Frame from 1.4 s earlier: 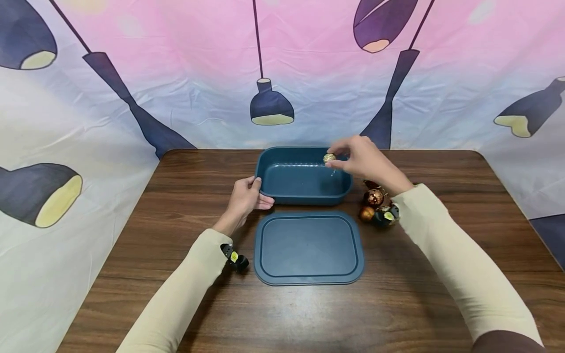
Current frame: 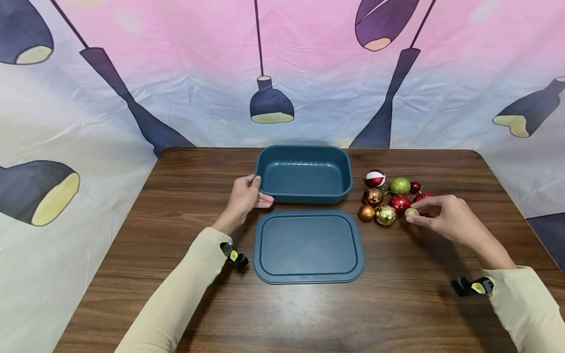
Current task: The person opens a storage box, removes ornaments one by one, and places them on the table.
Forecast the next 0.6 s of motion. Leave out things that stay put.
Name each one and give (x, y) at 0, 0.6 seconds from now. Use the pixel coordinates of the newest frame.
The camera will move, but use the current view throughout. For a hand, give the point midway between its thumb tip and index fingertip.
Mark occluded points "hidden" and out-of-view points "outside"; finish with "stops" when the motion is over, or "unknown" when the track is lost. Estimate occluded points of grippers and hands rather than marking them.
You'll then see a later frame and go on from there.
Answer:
small gold glitter ornament: (411, 214) (406, 224)
right hand: (403, 214) (397, 224)

